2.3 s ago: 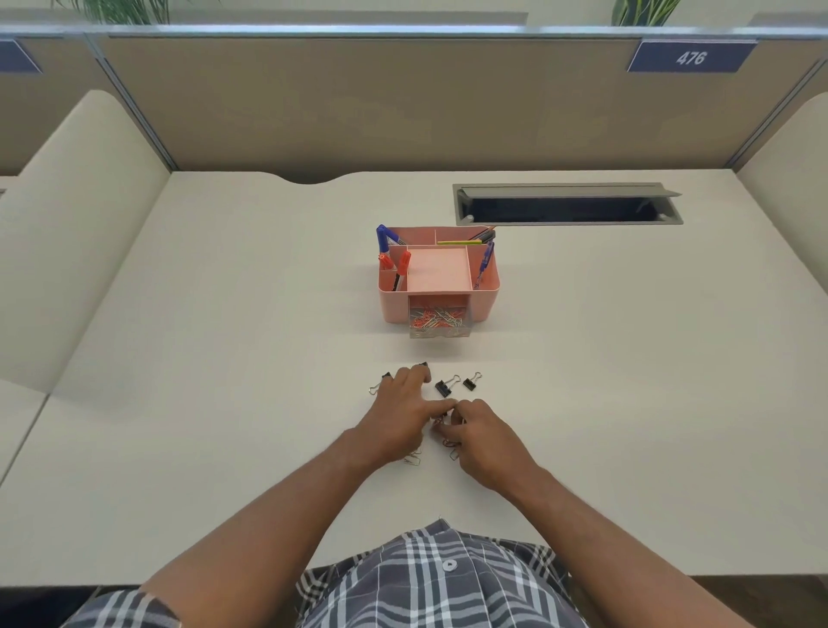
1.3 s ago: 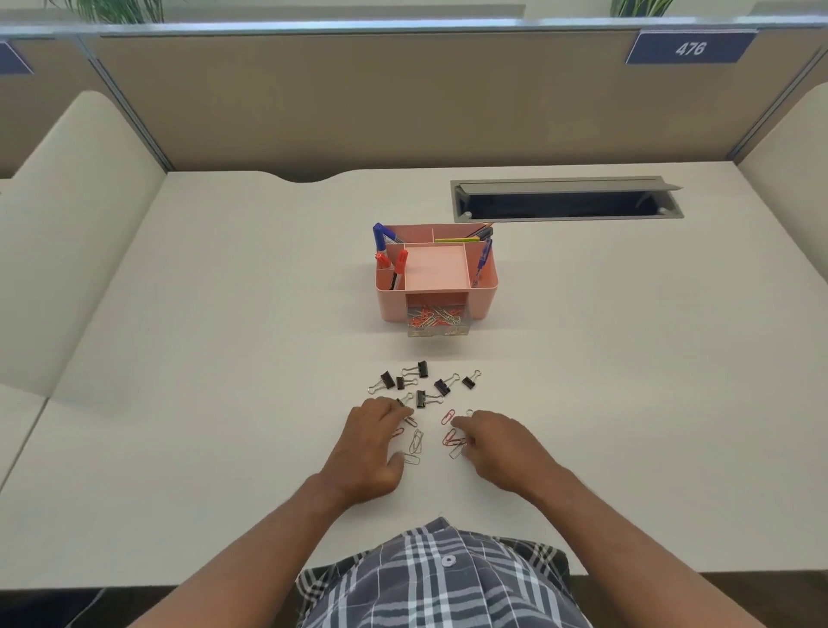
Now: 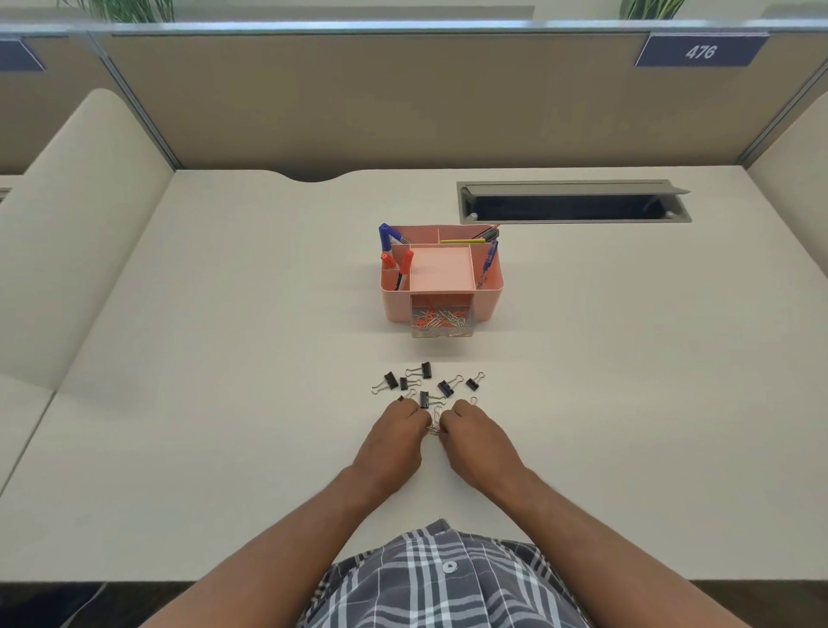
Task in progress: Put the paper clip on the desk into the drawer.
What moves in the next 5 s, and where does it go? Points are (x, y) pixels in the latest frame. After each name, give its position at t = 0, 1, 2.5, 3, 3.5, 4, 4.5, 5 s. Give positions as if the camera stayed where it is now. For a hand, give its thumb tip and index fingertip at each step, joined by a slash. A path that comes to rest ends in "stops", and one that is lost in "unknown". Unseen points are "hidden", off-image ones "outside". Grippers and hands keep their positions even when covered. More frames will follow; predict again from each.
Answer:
bunch of pale paper clips: (428, 427) (434, 311) hidden hidden hidden hidden hidden hidden
bunch of colored paper clips: (439, 426) (454, 310) hidden hidden hidden hidden hidden hidden
red paper clip: hidden (413, 434) hidden (423, 429) (432, 328) hidden hidden hidden
bunch of red paper clips: (453, 438) (453, 438) (442, 429) (443, 429) (453, 328) hidden hidden hidden
left hand: (408, 429)/(418, 435) (422, 309)/(433, 312) (416, 423)/(416, 429) (417, 424)/(419, 429) (422, 341)/(430, 336) (421, 345)/(428, 340) (434, 420)/(426, 413) (428, 418)/(424, 421)
right hand: (452, 430)/(449, 431) (459, 306)/(452, 316) (460, 433)/(450, 428) (457, 429)/(451, 431) (460, 334)/(453, 342) (461, 332)/(453, 340) (445, 414)/(436, 413) (457, 409)/(455, 415)

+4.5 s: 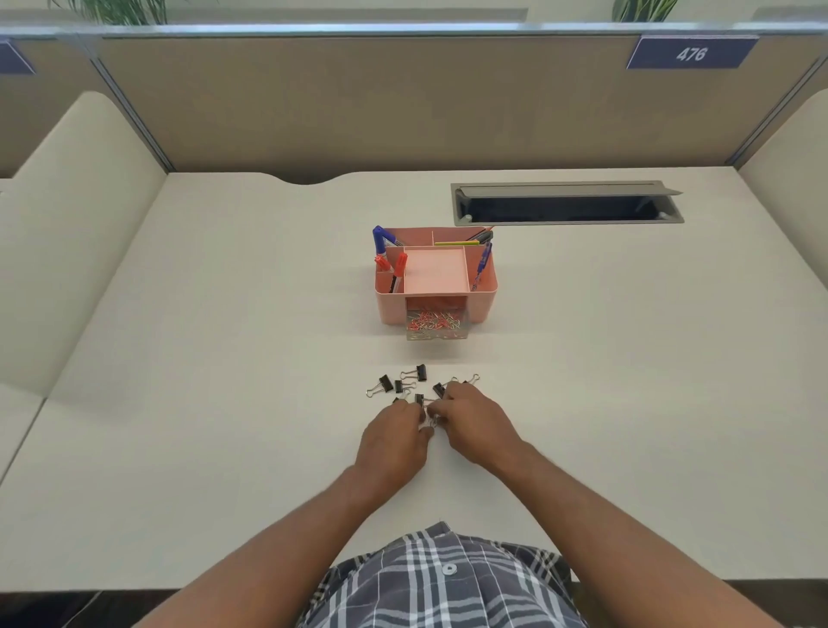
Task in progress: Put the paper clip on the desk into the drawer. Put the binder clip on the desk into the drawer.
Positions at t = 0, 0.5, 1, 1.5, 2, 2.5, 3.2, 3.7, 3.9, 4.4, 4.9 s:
clear drawer of paper clips: (437, 324) (437, 324) (437, 324) (437, 324) (437, 324) (436, 313) (435, 303) stops
clear yellowish drawer: hidden hidden hidden hidden hidden hidden (432, 314) (432, 314) (433, 314) (436, 333) (436, 332)
pale paper clip: (431, 418) (436, 419) (465, 354) (446, 308) hidden hidden hidden hidden hidden hidden hidden
left hand: (429, 423)/(421, 415) (423, 421)/(419, 424) (417, 391)/(409, 396) (417, 312)/(419, 321) (397, 342)/(367, 291) (413, 318)/(393, 287) (401, 307)/(380, 293) (393, 343)/(400, 336) (394, 345)/(401, 338) (392, 355)/(401, 347) (420, 366)/(410, 356)
right hand: (440, 416)/(431, 416) (452, 411)/(450, 418) (477, 360)/(469, 357) (462, 303)/(450, 306) (490, 337)/(508, 295) (457, 319)/(479, 295) (466, 306)/(492, 297) (437, 337)/(433, 306) (439, 334)/(439, 307) (449, 362)/(439, 340) (493, 369)/(485, 360)

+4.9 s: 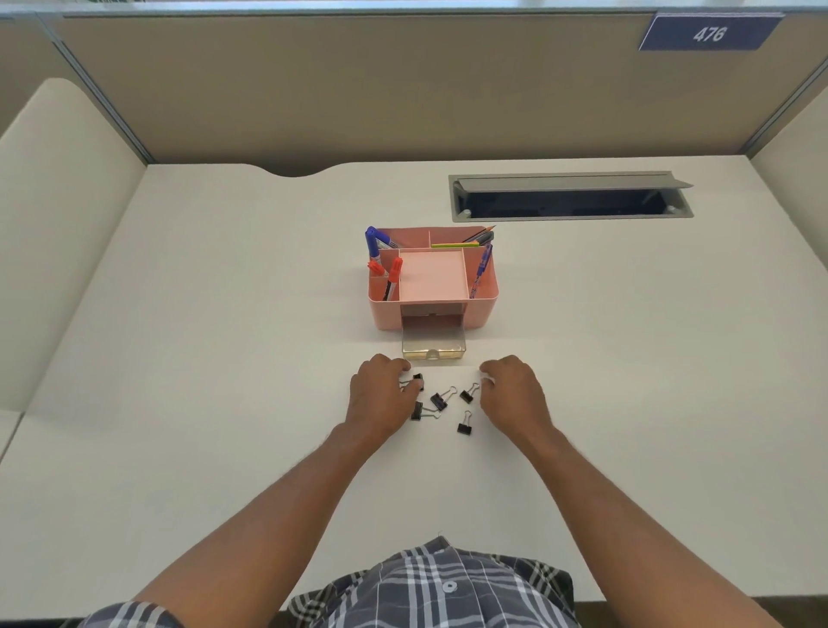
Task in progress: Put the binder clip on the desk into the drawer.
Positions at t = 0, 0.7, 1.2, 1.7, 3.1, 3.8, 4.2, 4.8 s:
black binder clip: (418, 381) (419, 388) (415, 340) (428, 336) (417, 335) hidden hidden hidden
black binder clip: (467, 395) (461, 401) (472, 373) (440, 330) (439, 348) hidden hidden hidden
black binder clip: hidden hidden hidden hidden (386, 381) (419, 334) (419, 336) hidden
black binder clip: (439, 401) (439, 401) (439, 401) (439, 401) (438, 398) (437, 334) (437, 343) hidden
left hand: (417, 376)/(406, 364) (410, 389)/(420, 391) (404, 345)/(410, 326) (408, 332)/(424, 323) (385, 391)/(386, 372) (401, 336)/(413, 324) (402, 337)/(413, 321) (393, 408)/(402, 388)
right hand: (493, 379)/(485, 368) (471, 407)/(463, 404) (463, 375)/(455, 370) (450, 324)/(439, 318) (451, 400)/(452, 401) (457, 328)/(447, 326) (463, 329)/(452, 321) (419, 419)/(421, 402)

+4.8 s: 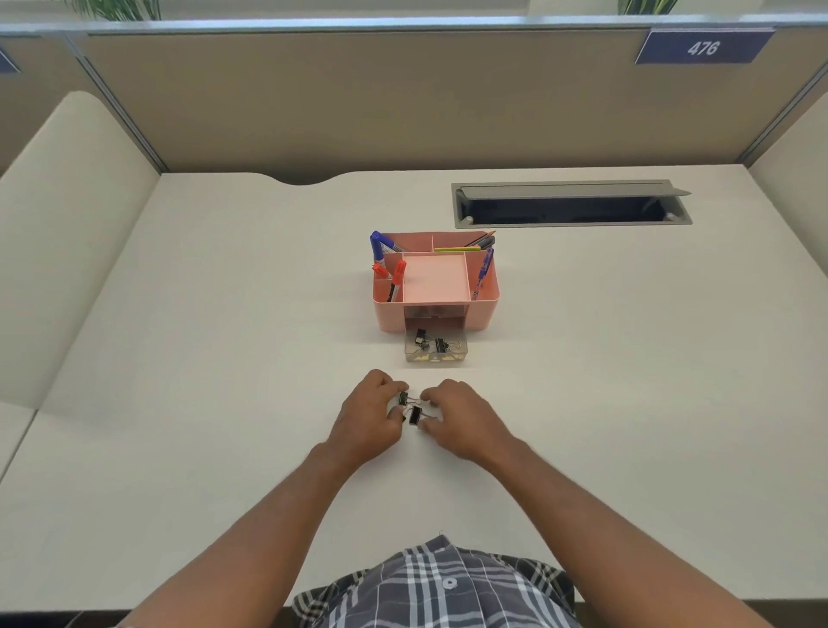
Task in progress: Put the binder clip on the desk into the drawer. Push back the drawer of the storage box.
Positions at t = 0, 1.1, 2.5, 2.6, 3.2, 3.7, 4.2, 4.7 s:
black binder clip: (404, 399) (419, 334) hidden hidden hidden hidden hidden hidden
black binder clip: (415, 414) (440, 334) hidden hidden hidden hidden hidden hidden
black binder clip: (397, 417) (397, 417) (402, 400) (403, 399) (412, 375) (413, 378) (427, 336) hidden
black binder clip: (464, 432) (464, 432) (450, 408) (451, 408) (454, 403) (451, 369) (448, 335) hidden
left hand: (396, 408)/(405, 389) (409, 338)/(418, 336) (401, 408)/(401, 400) (402, 407)/(402, 398) (412, 382)/(413, 375) (413, 386)/(413, 377) (422, 339)/(422, 338) (408, 366)/(384, 331)
right hand: (422, 419)/(424, 402) (448, 337)/(439, 329) (471, 404)/(455, 395) (470, 409)/(446, 390) (460, 404)/(454, 401) (467, 397)/(458, 390) (459, 330)/(444, 330) (461, 361)/(474, 332)

